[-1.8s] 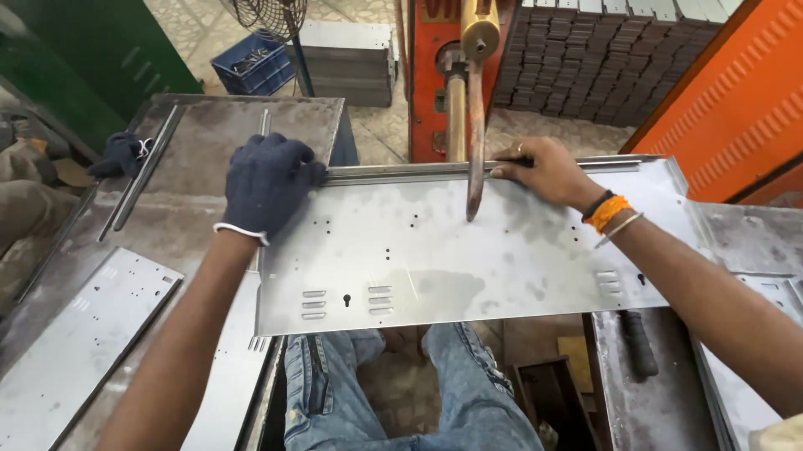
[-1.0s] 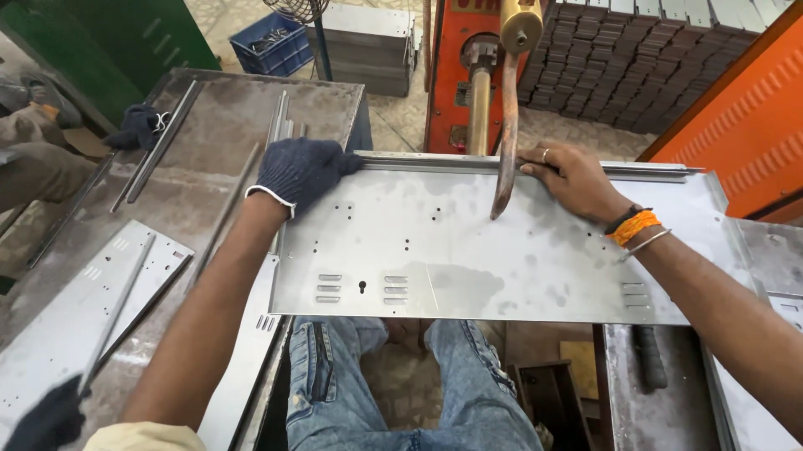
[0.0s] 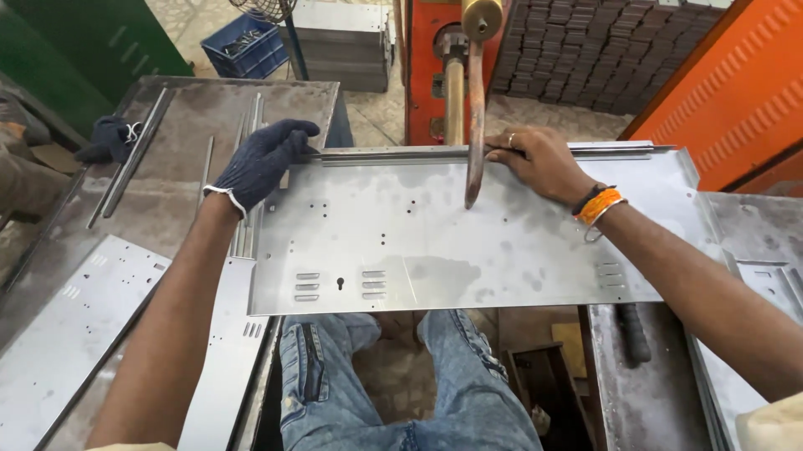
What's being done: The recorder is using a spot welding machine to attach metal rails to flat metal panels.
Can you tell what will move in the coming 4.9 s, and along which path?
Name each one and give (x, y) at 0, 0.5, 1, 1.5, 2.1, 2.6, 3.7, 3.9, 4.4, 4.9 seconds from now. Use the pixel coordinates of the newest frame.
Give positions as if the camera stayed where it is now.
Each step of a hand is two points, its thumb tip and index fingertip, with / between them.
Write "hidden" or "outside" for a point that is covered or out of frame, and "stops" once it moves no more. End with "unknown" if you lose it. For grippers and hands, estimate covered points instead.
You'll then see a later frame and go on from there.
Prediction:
perforated sheet metal panel: (477, 233) (474, 235) (475, 242) (468, 291) (477, 295) (529, 299) (628, 313) (628, 313) (462, 282) (378, 297)
long metal spacer bar: (489, 152) (487, 153) (478, 154) (473, 193) (481, 197) (546, 209) (632, 220) (631, 222) (462, 189) (386, 199)
thin metal rail: (489, 159) (486, 160) (476, 161) (471, 201) (479, 204) (544, 218) (631, 227) (630, 229) (460, 196) (385, 206)
left hand: (302, 137)/(315, 133) (337, 157)/(333, 142) (333, 154)/(324, 149) (317, 196)/(305, 192) (333, 200)/(321, 194) (400, 200)/(388, 198) (442, 156)/(458, 179) (444, 170)/(453, 188) (303, 162)/(294, 178) (441, 210)/(425, 203)
right hand: (492, 154)/(487, 143) (487, 157)/(486, 146) (615, 161)/(622, 154) (625, 206)/(631, 210) (599, 209)/(616, 202) (590, 222)/(608, 221) (658, 227)/(690, 237) (662, 231)/(690, 239) (570, 207)/(582, 201) (492, 205)/(512, 211)

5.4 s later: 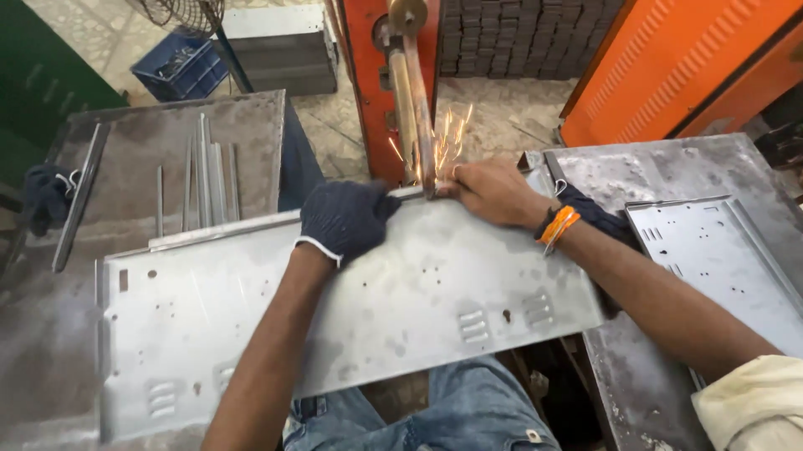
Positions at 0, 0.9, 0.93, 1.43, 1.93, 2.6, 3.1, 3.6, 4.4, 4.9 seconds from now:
perforated sheet metal panel: (351, 301) (251, 326) (250, 326) (299, 371) (391, 443) (388, 448) outside outside hidden hidden
perforated sheet metal panel: (721, 276) (721, 276) (721, 276) (721, 276) (721, 276) (721, 276) (721, 276) (721, 276) (785, 357) outside
long metal spacer bar: (333, 208) (240, 239) (239, 238) (270, 291) (342, 346) (414, 353) (534, 296) (346, 310) (686, 354) outside
thin metal rail: (333, 215) (240, 246) (239, 246) (270, 297) (341, 353) (414, 345) outside outside hidden hidden
left hand: (393, 200)/(379, 202) (314, 226)/(295, 233) (315, 226)/(296, 232) (346, 269)/(329, 274) (445, 342)/(422, 341) (414, 380)/(402, 356) (184, 407)/(185, 401) (213, 362)/(222, 346) (590, 350)/(593, 351) (611, 305)/(625, 305)
right hand: (439, 187)/(458, 185) (456, 187)/(450, 182) (454, 186)/(451, 183) (468, 226)/(475, 227) (501, 359)/(498, 313) (585, 314)/(574, 310) (580, 338)/(590, 322) (435, 354)/(443, 341) (670, 344)/(690, 342) (802, 336)/outside

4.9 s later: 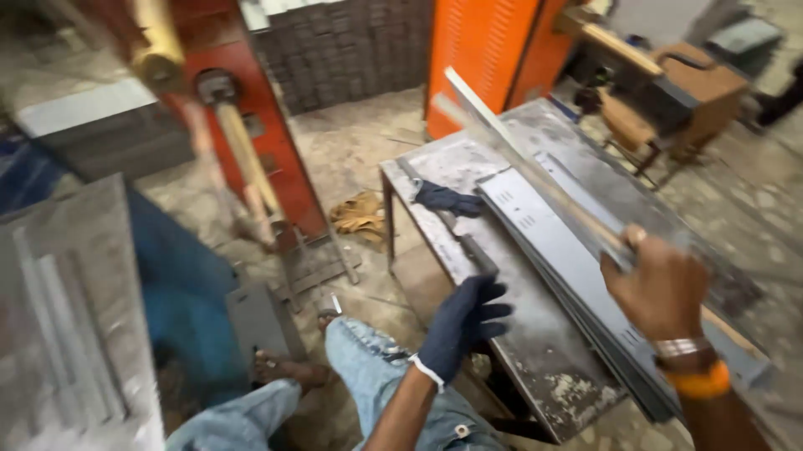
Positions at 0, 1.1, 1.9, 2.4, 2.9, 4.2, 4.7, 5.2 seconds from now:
perforated sheet metal panel: (590, 225) (240, 268) (206, 263) (263, 244) (266, 251) (262, 248) (279, 262) (248, 261)
long metal spacer bar: (602, 238) (394, 276) (257, 188) (272, 159) (283, 162) (257, 170) (250, 178) (225, 186)
thin metal rail: hidden hidden hidden (31, 332) (56, 328) outside (159, 292) (240, 193)
left hand: (470, 285)/(486, 279) (284, 349)/(277, 322) (212, 335)/(216, 316) (117, 382)/(111, 387) (124, 393)/(107, 397) outside outside (49, 275)/(22, 273)
right hand: (602, 258)/(620, 251) (386, 284)/(396, 275) (251, 191)/(266, 165) (283, 158)/(292, 159) (289, 161)/(301, 162) (265, 166)/(273, 169) (248, 171)/(262, 169) (257, 182)/(257, 173)

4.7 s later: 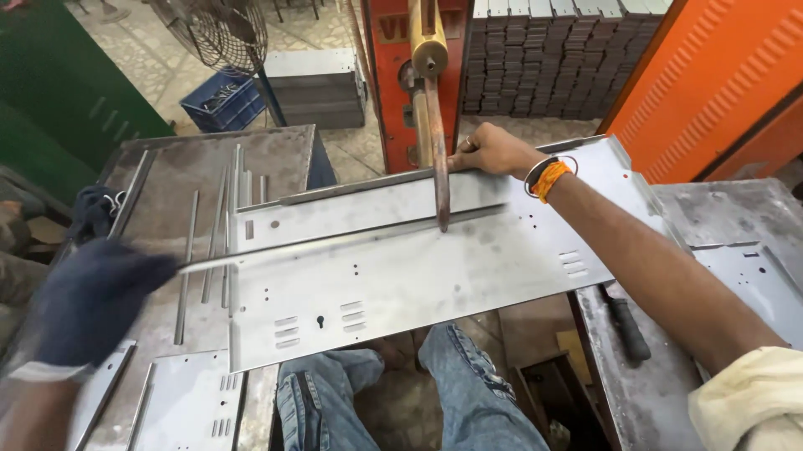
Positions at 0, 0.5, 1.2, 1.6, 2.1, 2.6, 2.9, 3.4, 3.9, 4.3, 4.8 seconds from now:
perforated sheet metal panel: (452, 257) (447, 248) (450, 248) (443, 246) (436, 257) (446, 302) (450, 318) (489, 307) (520, 310) (531, 309) (585, 314)
long metal spacer bar: (445, 170) (432, 172) (439, 172) (442, 171) (434, 173) (439, 206) (443, 219) (479, 211) (515, 218) (524, 216) (577, 221)
thin metal rail: (339, 239) (434, 181) (443, 180) (445, 178) (433, 180) (437, 213) (441, 226) (477, 218) (514, 227) (523, 225) (576, 229)
left hand: (172, 276)/(172, 266) (289, 198)/(275, 190) (283, 194)/(280, 190) (297, 192)/(294, 177) (296, 191)/(296, 182) (287, 225)/(288, 215) (292, 239)/(288, 235) (329, 229)/(323, 222) (370, 230)/(360, 229) (377, 228)/(361, 228) (404, 192)/(405, 214)
right hand: (449, 164)/(457, 165) (454, 176)/(453, 167) (456, 175)/(459, 168) (448, 175)/(450, 167) (543, 173)/(553, 168) (567, 203)/(591, 208) (570, 218)/(595, 219) (507, 218)/(523, 213) (535, 221)/(549, 219) (539, 218)/(555, 218) (588, 223)/(608, 224)

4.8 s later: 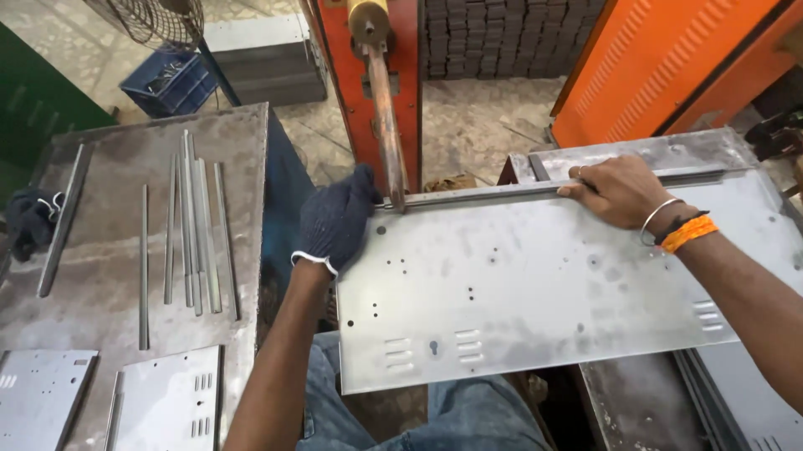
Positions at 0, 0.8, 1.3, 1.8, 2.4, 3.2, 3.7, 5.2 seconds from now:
perforated sheet metal panel: (565, 282) (382, 313) (349, 337) (332, 345) (229, 389) outside outside outside
long metal spacer bar: (552, 187) (378, 197) (337, 215) (329, 227) (229, 254) (303, 323) (358, 414) (472, 341)
thin metal rail: (552, 194) (378, 205) (337, 223) (329, 235) (229, 262) (302, 331) (358, 422) outside
left hand: (366, 172)/(370, 195) (178, 210)/(183, 222) (379, 217)/(368, 210) (385, 221)/(373, 220) (298, 247)/(280, 245) (366, 322)/(341, 324) (451, 416)/(420, 399) outside
right hand: (564, 186)/(584, 185) (475, 184)/(487, 179) (437, 198)/(452, 196) (434, 211)/(444, 206) (452, 206)/(443, 203) (509, 266)/(502, 260) (511, 407)/(508, 353) (530, 379)/(527, 387)

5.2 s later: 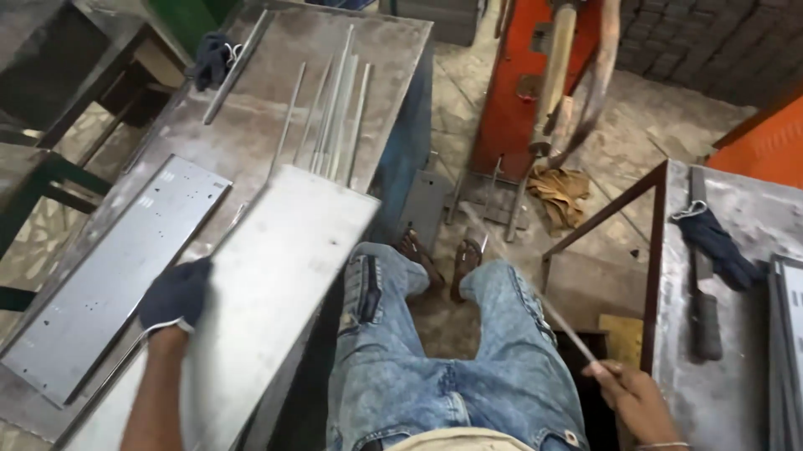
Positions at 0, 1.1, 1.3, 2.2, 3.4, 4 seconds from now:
perforated sheet metal panel: (251, 319) hidden hidden (348, 213) stops
perforated sheet metal panel: (790, 351) outside outside outside (572, 164) (583, 169)
long metal spacer bar: (552, 313) outside outside (789, 427) (771, 190) (619, 87)
left hand: (209, 264)/(204, 268) (706, 401)/(699, 391) (680, 393)/(677, 392) (739, 338)/(763, 356) (531, 207)/(545, 208) (532, 234)/(536, 217)
right hand: (598, 369)/(589, 375) (792, 436)/outside (760, 431)/(777, 431) outside (720, 181)/(743, 179) (628, 86)/(631, 86)

